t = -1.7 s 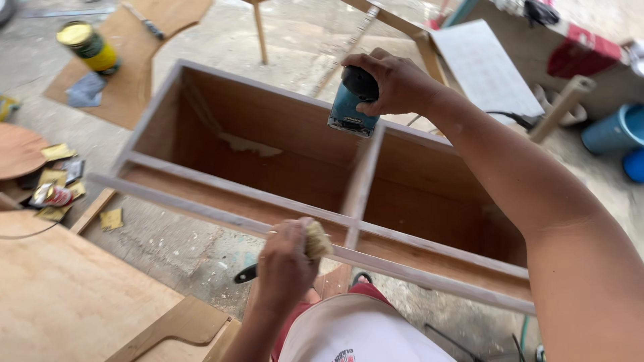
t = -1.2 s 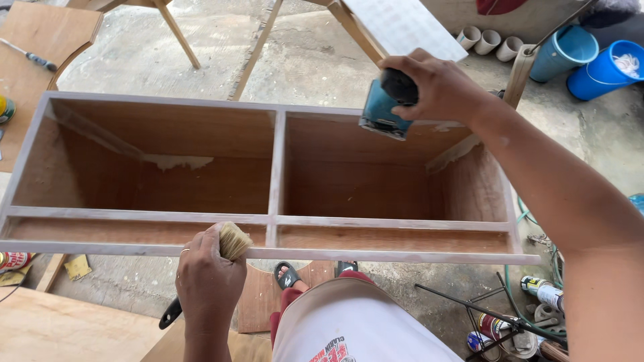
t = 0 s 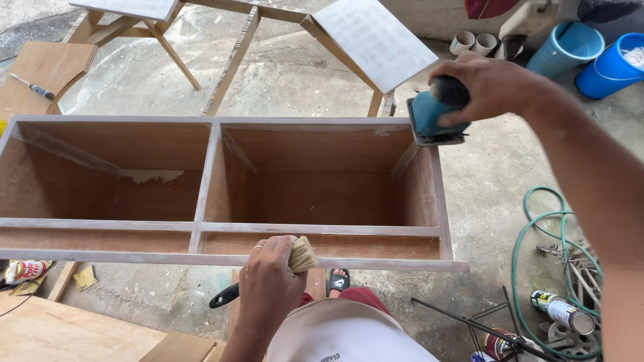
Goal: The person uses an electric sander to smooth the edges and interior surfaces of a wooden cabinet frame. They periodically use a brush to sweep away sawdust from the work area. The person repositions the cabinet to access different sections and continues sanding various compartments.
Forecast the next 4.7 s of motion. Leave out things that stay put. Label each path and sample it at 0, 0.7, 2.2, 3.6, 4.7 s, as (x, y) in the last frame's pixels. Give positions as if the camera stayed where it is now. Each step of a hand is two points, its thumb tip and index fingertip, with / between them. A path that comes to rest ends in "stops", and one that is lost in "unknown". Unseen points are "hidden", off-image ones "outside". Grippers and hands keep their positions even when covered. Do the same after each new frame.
teal electric palm sander: (439, 112) (435, 124) (439, 153) (447, 124) (503, 208)
black-handled paintbrush: (287, 264) (350, 265) (346, 267) (298, 271) (304, 262)
left hand: (296, 261)/(291, 254) (385, 274)/(365, 243) (361, 276)/(365, 248) (311, 274)/(315, 248) (321, 270)/(318, 239)
right hand: (444, 126)/(430, 80) (425, 129)/(426, 88) (430, 158)/(441, 113) (443, 124)/(455, 74) (512, 225)/(513, 171)

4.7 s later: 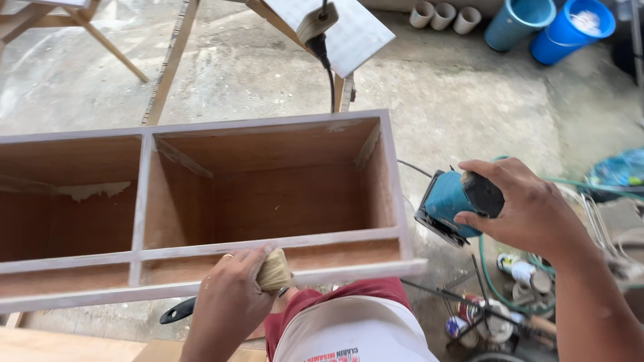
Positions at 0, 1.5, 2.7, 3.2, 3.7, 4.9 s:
teal electric palm sander: (455, 204) (427, 41) (411, 81) (327, 188) (343, 175) (348, 170)
black-handled paintbrush: (258, 280) (383, 148) (467, 229) (422, 249) (422, 261) (420, 258)
left hand: (276, 286)/(271, 253) (387, 166)/(378, 150) (445, 213)/(441, 224) (406, 242)/(386, 243) (407, 254)/(397, 247) (402, 229)/(397, 248)
right hand: (463, 221)/(462, 166) (433, 45)/(415, 6) (413, 68)/(373, 55) (317, 201)/(297, 206) (332, 193)/(315, 188) (335, 190)/(323, 182)

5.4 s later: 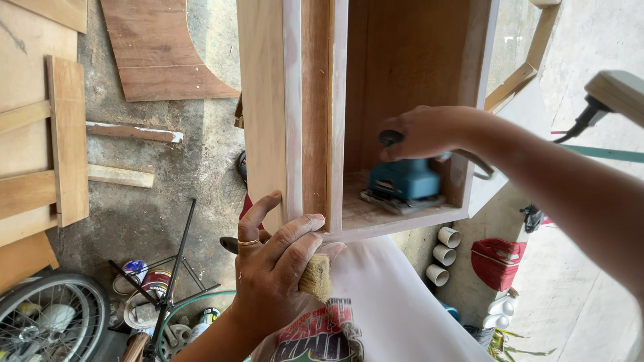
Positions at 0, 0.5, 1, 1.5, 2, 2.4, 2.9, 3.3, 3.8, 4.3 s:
teal electric palm sander: (404, 177) (373, 160) (367, 160) (411, 176) (373, 160) (373, 158) (388, 165) (387, 149) (399, 139) (398, 142)
right hand: (380, 155)/(381, 134) (350, 146)/(352, 138) (333, 143)/(345, 142) (387, 155)/(388, 128) (344, 149)/(352, 145) (350, 142)/(353, 139) (367, 153)/(369, 142) (361, 140)/(359, 101) (369, 162)/(359, 170) (349, 168)/(346, 158)

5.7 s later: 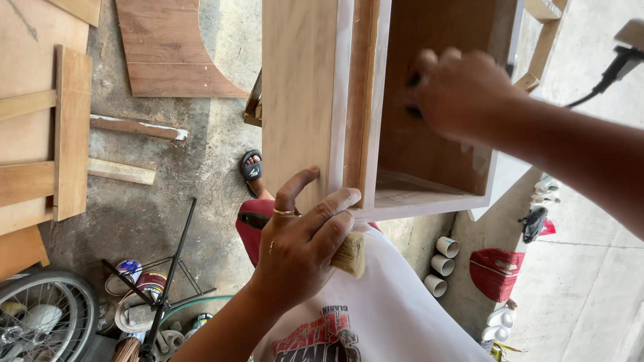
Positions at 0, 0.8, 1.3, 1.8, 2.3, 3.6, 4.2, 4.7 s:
teal electric palm sander: (416, 96) (475, 11) (521, 54) (535, 38) (512, 15) outside (625, 277) (588, 236)
black-handled paintbrush: (337, 249) (328, 243) (350, 242) (421, 200) (418, 211) (402, 223) (393, 206) (437, 207)
left hand: (354, 222)/(350, 218) (365, 228)/(340, 224) (340, 241)/(356, 227) (414, 192)/(419, 181) (401, 200)/(410, 202) (387, 227)/(416, 212) (399, 205)/(393, 204) (433, 211)/(450, 177)
right hand: (431, 104)/(408, 102) outside (475, 34)/(421, 17) (486, 20)/(423, 1) outside/(410, 4) (591, 129)/(571, 89) (563, 251)/(563, 224) (562, 227)/(565, 214)

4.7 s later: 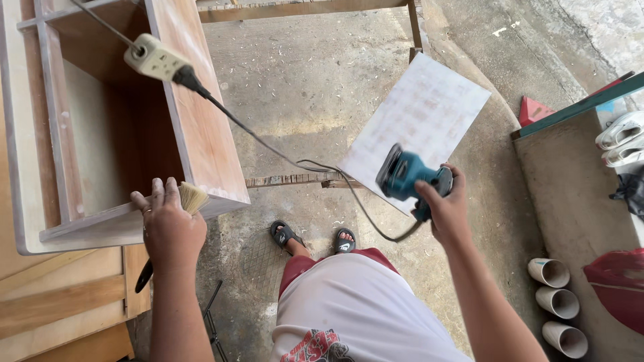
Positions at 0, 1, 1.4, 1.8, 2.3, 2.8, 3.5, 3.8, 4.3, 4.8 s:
teal electric palm sander: (411, 178) (403, 151) (400, 157) (397, 157) (391, 161) (375, 174) (399, 156) (402, 152) (317, 172) (133, 131)
black-handled paintbrush: (184, 209) (200, 220) (199, 219) (197, 219) (204, 238) (162, 293) (159, 246) (197, 233) (94, 230) (14, 229)
left hand: (187, 214)/(168, 181) (205, 220)/(179, 180) (201, 220)/(178, 181) (202, 220)/(178, 182) (211, 237)/(196, 214) (173, 281)/(174, 288) (172, 242)/(168, 244) (209, 229)/(202, 225) (105, 230)/(78, 201) (28, 231)/(3, 206)
right hand: (416, 181)/(441, 165) (398, 149)/(424, 125) (396, 151)/(423, 127) (392, 152)/(419, 127) (388, 150)/(420, 127) (280, 196)/(280, 184) (375, 139)/(401, 117) (391, 153)/(413, 126) (287, 192)/(289, 130) (57, 162)/(27, 112)

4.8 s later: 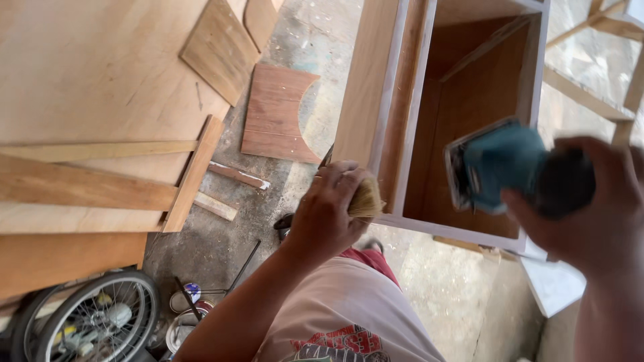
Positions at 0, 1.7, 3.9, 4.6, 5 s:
teal electric palm sander: (513, 171) (403, 126) (422, 81) (419, 94) (452, 108)
right hand: (514, 196)/(562, 149) (405, 91)/(415, 100) (437, 63)/(442, 62) (425, 95)/(443, 48) (466, 103)/(487, 70)

